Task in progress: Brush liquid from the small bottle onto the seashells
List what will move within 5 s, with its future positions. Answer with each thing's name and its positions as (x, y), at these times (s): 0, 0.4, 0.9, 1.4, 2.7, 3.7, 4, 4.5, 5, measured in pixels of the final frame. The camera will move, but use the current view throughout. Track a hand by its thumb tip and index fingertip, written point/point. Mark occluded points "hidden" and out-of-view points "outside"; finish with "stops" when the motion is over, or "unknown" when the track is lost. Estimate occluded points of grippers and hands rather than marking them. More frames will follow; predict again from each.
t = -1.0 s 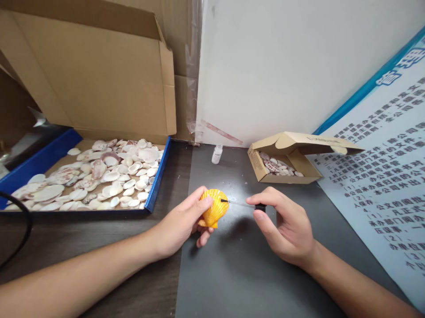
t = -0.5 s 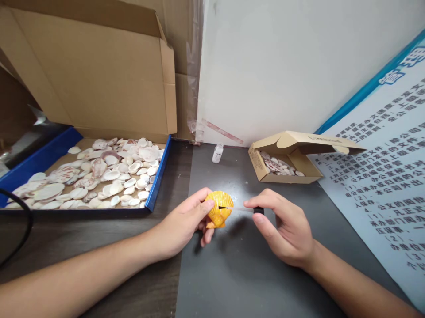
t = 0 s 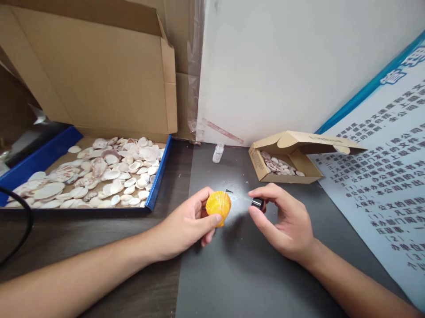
yellow scallop shell: (218, 207) (222, 207) (222, 204) (223, 206) (217, 196) (216, 198) (220, 200) (222, 203) (224, 206)
black cap with brush: (250, 200) (250, 203) (246, 214) (250, 199) (257, 202) (256, 206) (252, 204) (253, 200) (253, 196)
left hand: (229, 214)/(218, 214) (227, 210)/(220, 214) (233, 217)/(221, 212) (232, 221)/(220, 214) (216, 204)/(215, 197) (211, 207)/(212, 197) (222, 211)/(215, 207) (225, 213)/(216, 211) (223, 208)/(215, 208)
right hand: (252, 208)/(250, 200) (254, 209)/(252, 203) (251, 216)/(245, 208) (252, 210)/(249, 203) (261, 206)/(259, 200) (262, 211)/(259, 202) (256, 208)/(256, 201) (254, 206)/(253, 198) (256, 203)/(253, 196)

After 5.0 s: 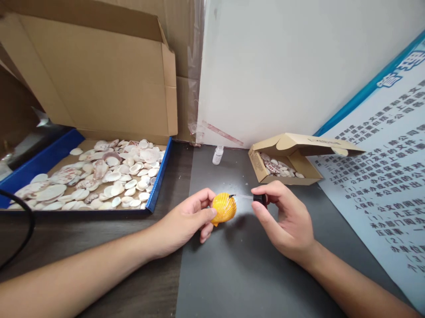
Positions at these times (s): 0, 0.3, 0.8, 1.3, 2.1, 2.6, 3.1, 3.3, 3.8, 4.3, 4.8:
yellow scallop shell: (224, 208) (224, 208) (222, 206) (228, 215) stops
black cap with brush: (252, 198) (253, 195) (244, 203) (251, 208) (250, 203) (246, 205) (246, 206) (246, 210) (248, 208) (254, 205) (250, 211)
left hand: (223, 209)/(215, 210) (225, 210)/(215, 211) (232, 218)/(218, 214) (233, 221)/(220, 220) (233, 220)/(221, 220) (233, 222)/(220, 219) (232, 221)/(220, 219) stops
right hand: (255, 205)/(253, 198) (256, 203)/(252, 196) (251, 208)/(249, 201) (254, 212)/(253, 205) (252, 212)/(252, 204) (249, 211)/(250, 205) (250, 212)/(248, 205) (251, 212)/(248, 206) (251, 213)/(250, 207) (254, 210)/(252, 202) (255, 214)/(250, 207)

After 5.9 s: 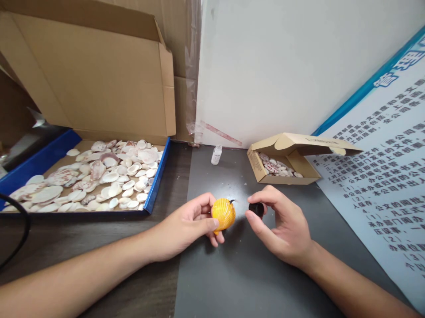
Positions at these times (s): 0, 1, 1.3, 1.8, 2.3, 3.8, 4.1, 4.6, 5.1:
yellow scallop shell: (223, 214) (224, 213) (224, 213) (223, 212) (222, 209) (216, 201) stops
left hand: (230, 219)/(219, 219) (231, 220)/(219, 219) (230, 219)/(219, 219) (230, 218)/(218, 216) (228, 216)/(218, 214) (220, 210)/(219, 202) (221, 213)/(220, 206) stops

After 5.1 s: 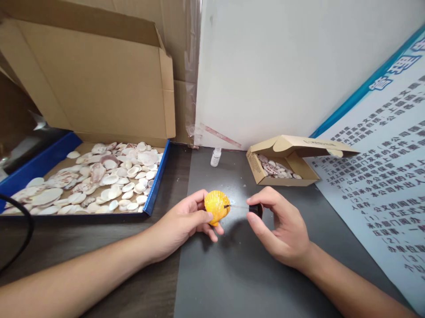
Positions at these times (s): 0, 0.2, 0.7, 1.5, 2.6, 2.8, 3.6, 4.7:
left hand: (221, 216)/(221, 210) (221, 216)/(221, 209) (221, 216)/(222, 209) (222, 216)/(220, 210) (221, 214)/(220, 209) (221, 214)/(216, 209) (216, 207)/(210, 207) (220, 212)/(214, 209)

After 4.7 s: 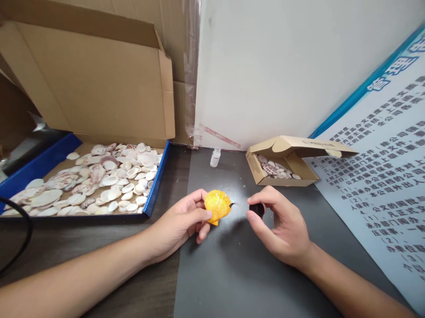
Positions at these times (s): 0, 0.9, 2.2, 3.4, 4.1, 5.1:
yellow scallop shell: (218, 206) (218, 206) (220, 211) (220, 211) (220, 212) (213, 214)
black cap with brush: (251, 208) (249, 209) (251, 205) (250, 206) (246, 208) (269, 181)
left hand: (219, 212)/(213, 210) (220, 213)/(214, 211) (220, 218)/(212, 217) (219, 219)/(213, 217) (219, 218)/(213, 218) (215, 191)/(219, 193)
right hand: (251, 212)/(249, 207) (251, 212)/(248, 207) (252, 210)/(250, 204) (251, 211)/(253, 206) (250, 211)/(250, 206) (268, 182)/(270, 178)

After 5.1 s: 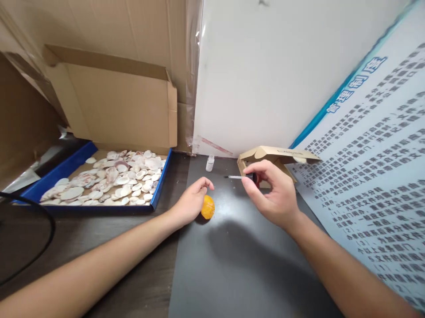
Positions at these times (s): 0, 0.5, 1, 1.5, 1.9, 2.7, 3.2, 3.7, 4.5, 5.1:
yellow scallop shell: (207, 208) (205, 198) (207, 192) hidden hidden hidden hidden hidden hidden hidden
black cap with brush: (244, 178) (238, 149) (246, 152) (242, 149) (237, 156) (226, 167) (226, 166) stops
small clear bottle: (210, 163) (210, 163) (210, 163) (211, 163) (211, 181) stops
left hand: (209, 189)/(212, 191) (214, 181)/(210, 181) (203, 187)/(207, 179) (214, 168)/(211, 165) (215, 185)/(207, 187) stops
right hand: (244, 178)/(245, 175) (233, 151)/(233, 151) (244, 153)/(245, 154) (246, 153)/(240, 149) (242, 159)/(235, 154) (227, 168)/(228, 171) (228, 171)/(225, 167) (228, 172)/(225, 167) (225, 169)/(221, 167) (225, 166)/(219, 162)

